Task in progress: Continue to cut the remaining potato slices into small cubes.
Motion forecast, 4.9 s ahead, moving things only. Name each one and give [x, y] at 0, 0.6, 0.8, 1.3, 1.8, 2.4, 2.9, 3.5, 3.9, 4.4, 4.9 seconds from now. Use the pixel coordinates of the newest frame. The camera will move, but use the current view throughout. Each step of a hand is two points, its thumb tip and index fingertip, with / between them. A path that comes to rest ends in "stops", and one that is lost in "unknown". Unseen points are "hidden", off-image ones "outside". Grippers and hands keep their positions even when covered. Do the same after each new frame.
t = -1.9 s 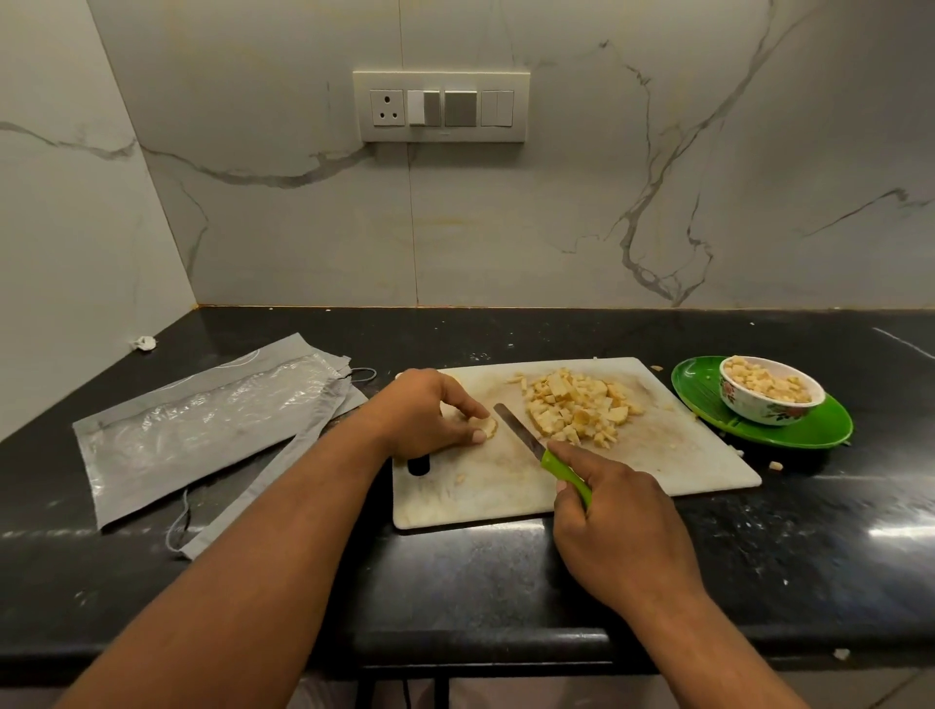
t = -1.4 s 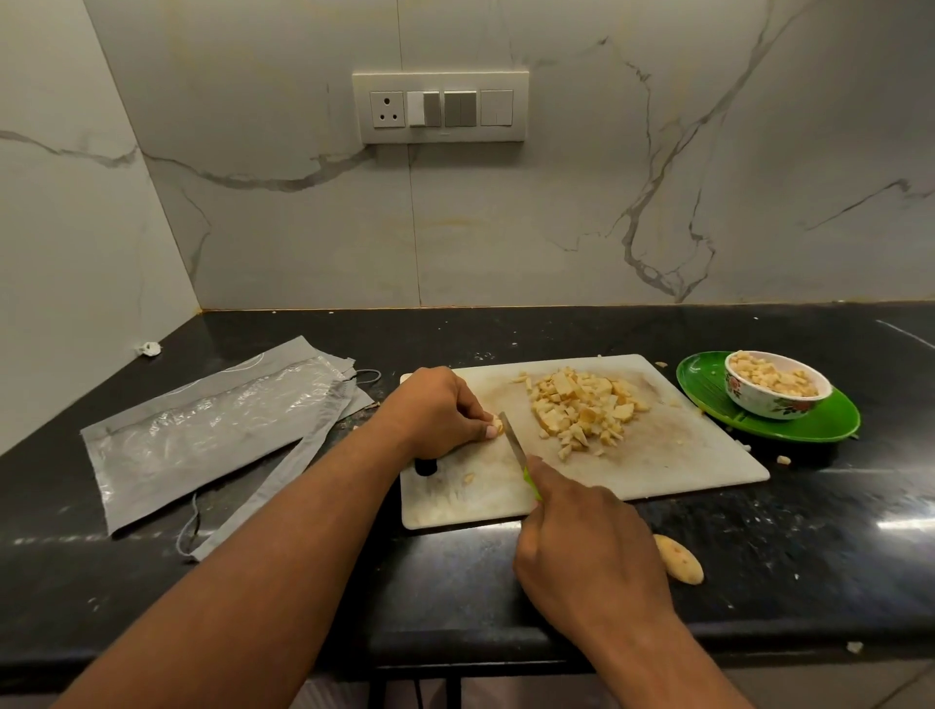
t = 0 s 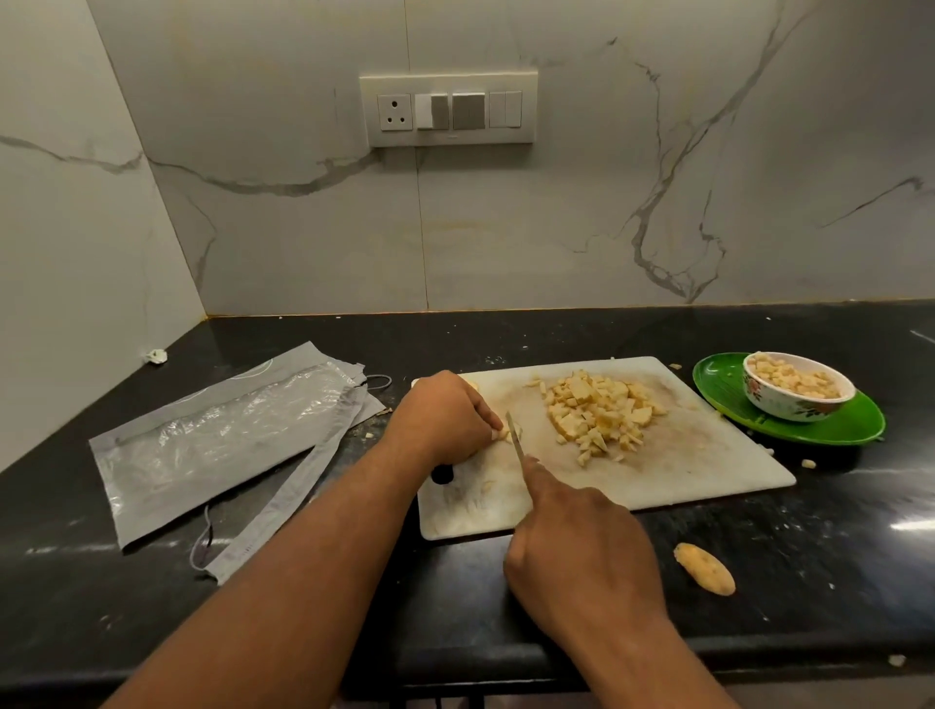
green-handled knife: [524, 463] [514, 458] [525, 490] [505, 457] [492, 462] [510, 451] [553, 447] [550, 451] [540, 458] stops
small potato slice: hidden [469, 386] [469, 386] [469, 386] [469, 386] [475, 390] [480, 392] [517, 436] stops
left hand: [495, 426]/[497, 428] [496, 426]/[493, 428] [495, 425]/[492, 427] [490, 425]/[463, 392] [466, 389]/[468, 380] [474, 392]/[477, 360] [489, 387]/[490, 347] [525, 430]/[514, 410] [517, 428]/[512, 428] [507, 430]/[508, 426] [507, 431]/[501, 429]
right hand: [531, 495]/[529, 422] [519, 497]/[521, 424] [530, 525]/[530, 441] [515, 500]/[514, 421] [508, 506]/[504, 426] [534, 479]/[523, 408] [569, 469]/[565, 406] [564, 470]/[560, 405] [556, 491]/[546, 419] [549, 488]/[541, 413] [558, 487]/[551, 413]

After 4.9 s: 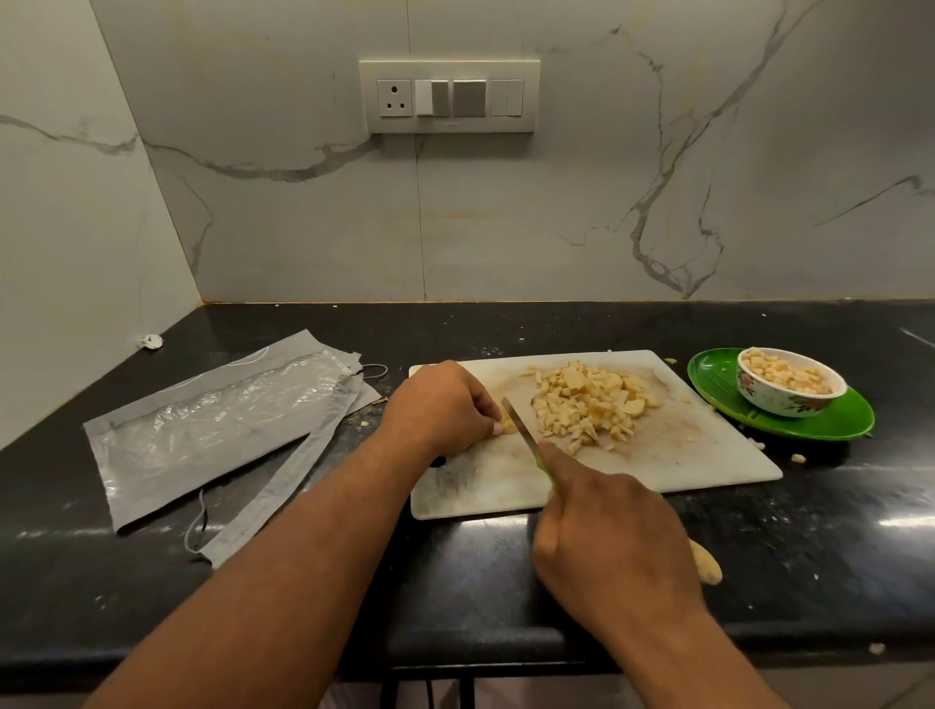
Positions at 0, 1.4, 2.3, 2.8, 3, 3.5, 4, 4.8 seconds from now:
green-handled knife: [536, 450] [565, 437] [571, 433] [568, 430] [567, 429] [566, 434] [560, 440] [558, 478]
left hand: [502, 421]/[496, 419] [541, 431]/[506, 388] [534, 435]/[524, 400] [534, 419]/[525, 411] [521, 424]/[530, 415] [484, 402]/[498, 399] [510, 419]/[498, 391] [506, 414]/[499, 410]
right hand: [551, 476]/[546, 403] [582, 460]/[571, 409] [583, 457]/[573, 406] [583, 454]/[573, 405] [582, 454]/[575, 405] [582, 459]/[572, 408] [576, 461]/[563, 409] [574, 498]/[559, 432]

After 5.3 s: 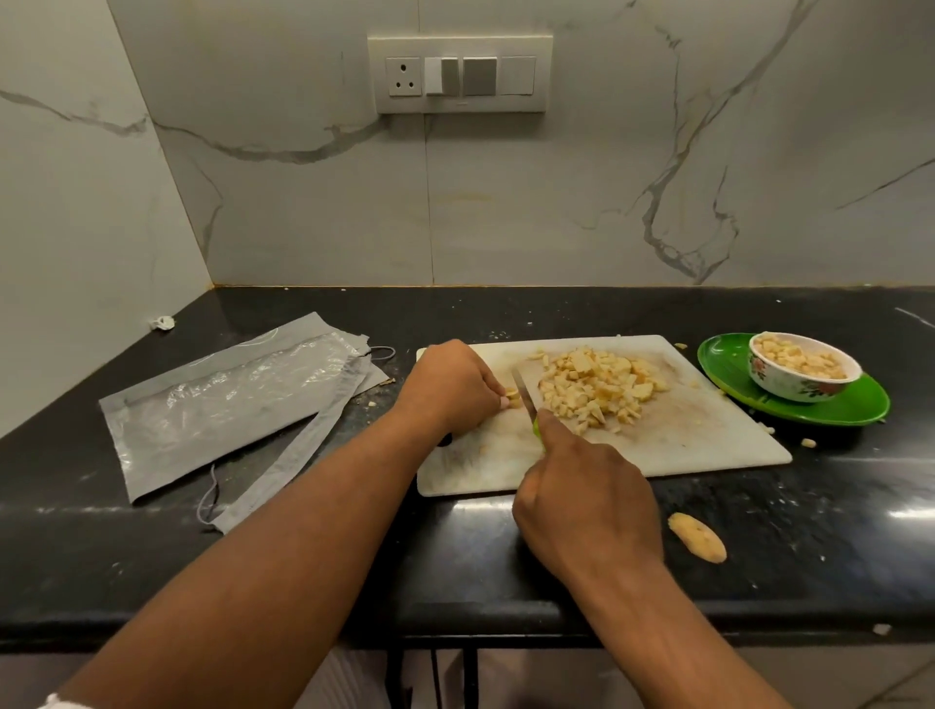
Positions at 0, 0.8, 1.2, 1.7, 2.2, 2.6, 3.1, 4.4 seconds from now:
green-handled knife: [535, 420] [520, 417] [555, 448] [555, 435] [561, 429] [560, 433] [555, 442] [571, 467]
small potato slice: [510, 398] [509, 400] [511, 399] [442, 396] [455, 397] [483, 406] [522, 419] [522, 404]
left hand: [510, 396]/[501, 393] [509, 396]/[500, 396] [503, 393]/[501, 395] [453, 346]/[457, 348] [460, 395]/[456, 384] [492, 403]/[487, 384] [525, 420]/[524, 395] [524, 398]/[510, 396]
right hand: [541, 447]/[541, 382] [533, 445]/[524, 391] [569, 461]/[560, 397] [576, 458]/[568, 388] [578, 455]/[572, 388] [576, 455]/[569, 390] [567, 459]/[560, 395] [587, 483]/[566, 423]

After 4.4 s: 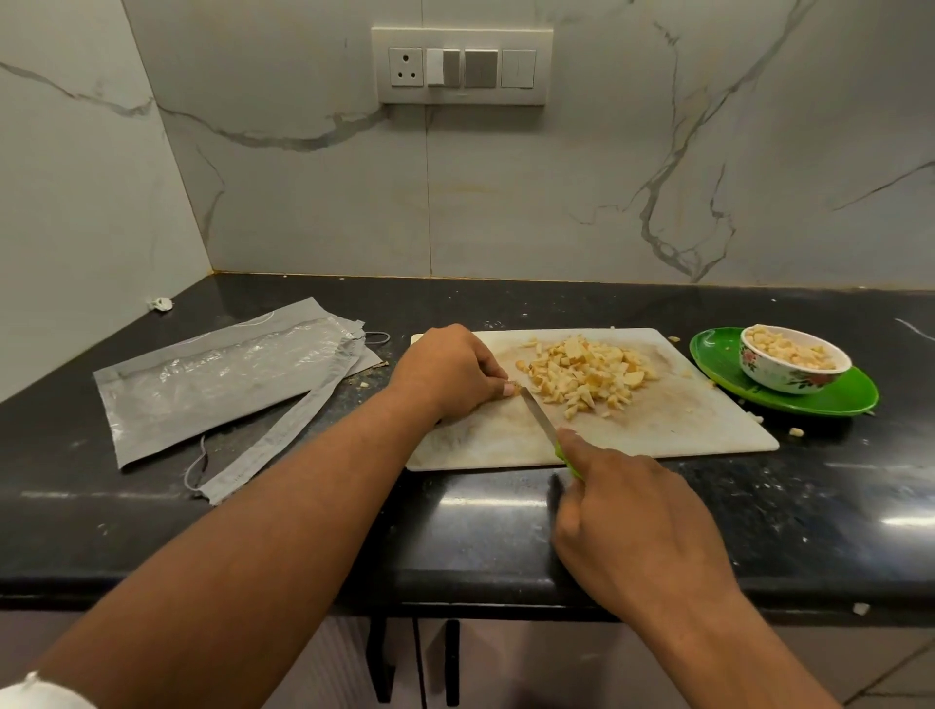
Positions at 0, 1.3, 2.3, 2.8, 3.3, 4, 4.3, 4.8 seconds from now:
green-handled knife: [557, 443] [551, 415] [521, 426] [507, 397] [577, 398] [564, 417] [553, 410] [543, 414]
right hand: [571, 458]/[553, 400] [565, 436]/[550, 376] [535, 456]/[524, 384] [517, 428]/[512, 376] [593, 425]/[588, 364] [582, 437]/[565, 378] [571, 434]/[555, 379] [560, 428]/[546, 374]

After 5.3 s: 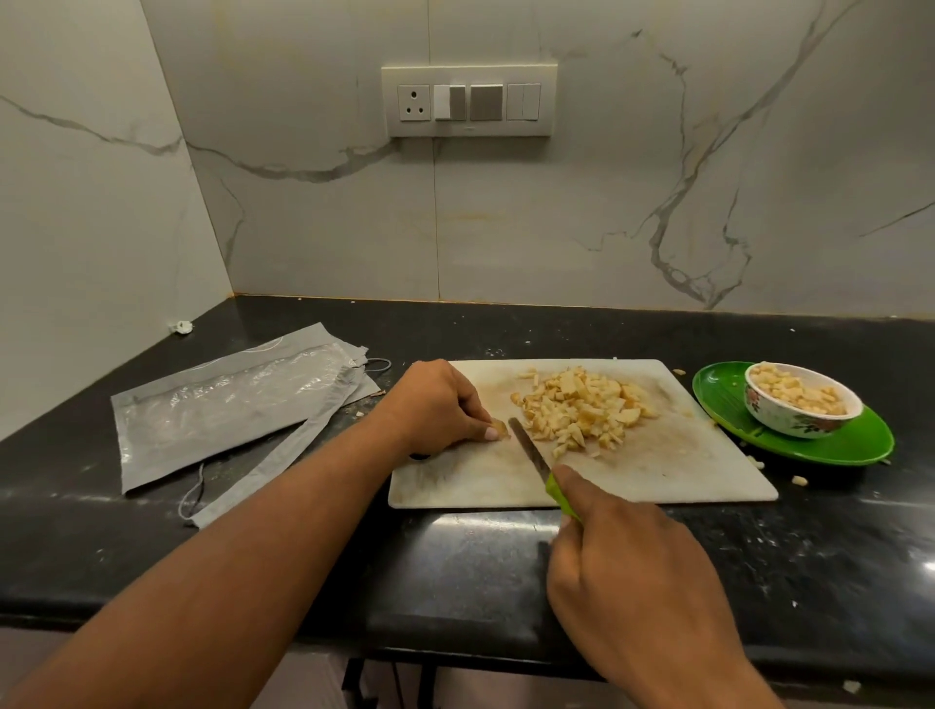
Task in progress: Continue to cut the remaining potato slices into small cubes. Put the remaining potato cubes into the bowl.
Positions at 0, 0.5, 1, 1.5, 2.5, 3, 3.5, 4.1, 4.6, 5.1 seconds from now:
green-handled knife: [549, 478] [524, 479] [507, 452] [509, 450] [510, 452] [505, 456] [530, 470] [539, 467] [456, 414] [465, 417]
left hand: [498, 429]/[486, 425] [493, 428]/[485, 427] [488, 427]/[484, 430] [489, 426]/[486, 423] [479, 427]/[480, 428] [477, 421]/[485, 428] [477, 415]/[490, 413] [473, 396]/[483, 389] [467, 366]/[476, 362] [533, 347]/[517, 341]
right hand: [563, 492]/[555, 420] [533, 498]/[519, 428] [520, 485]/[515, 410] [523, 471]/[515, 406] [518, 473]/[516, 409] [512, 487]/[505, 419] [537, 502]/[535, 433] [548, 497]/[537, 421] [440, 434]/[465, 408] [589, 360]/[604, 351]

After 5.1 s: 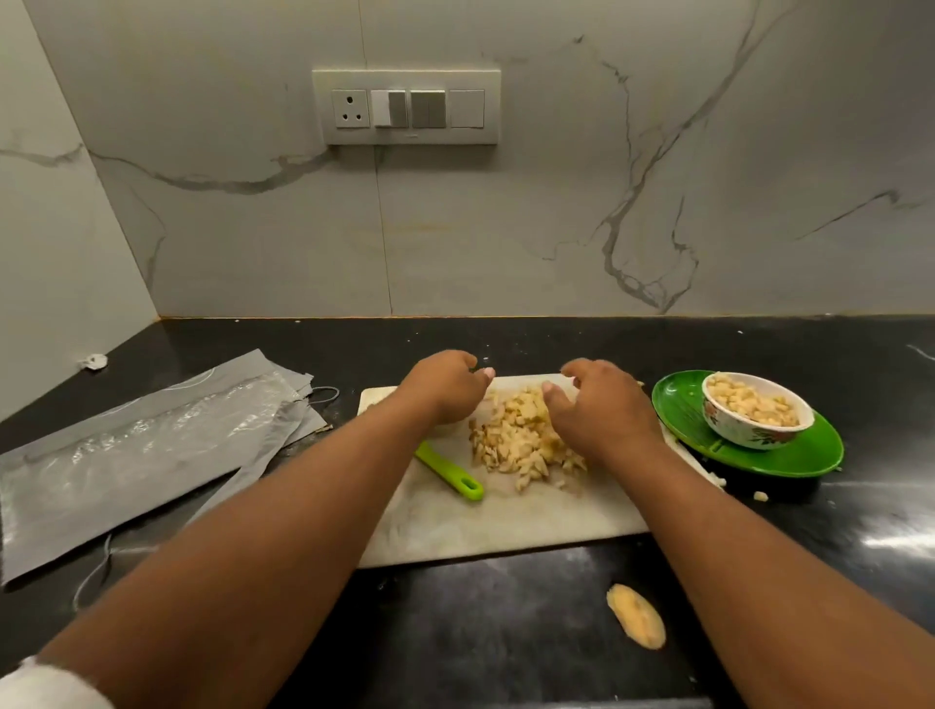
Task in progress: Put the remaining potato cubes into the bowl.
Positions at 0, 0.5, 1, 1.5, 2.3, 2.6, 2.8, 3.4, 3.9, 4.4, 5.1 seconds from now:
heap of potato cubes: [522, 434] [519, 442] [544, 456] [531, 440] [492, 405] [512, 391] [552, 361] [774, 375] [766, 402] [759, 395] hidden
left hand: [490, 367]/[473, 360] [497, 376]/[495, 385] [591, 375]/[547, 383] [526, 339]/[529, 362] [470, 371]/[508, 368] [503, 358]/[522, 348] [540, 336]/[558, 333] [769, 329]/[790, 332] [743, 301]/[783, 316] [729, 279]/[775, 313] [771, 336]/[809, 361]
right hand: [548, 381]/[563, 368] [511, 401]/[552, 373] [510, 452]/[515, 409] [498, 471]/[526, 387] [506, 369]/[481, 374] [512, 357]/[496, 356] [530, 335]/[519, 336] [761, 326]/[751, 327] [772, 327]/[747, 341] [780, 337]/[744, 347] [739, 386]/[731, 389]

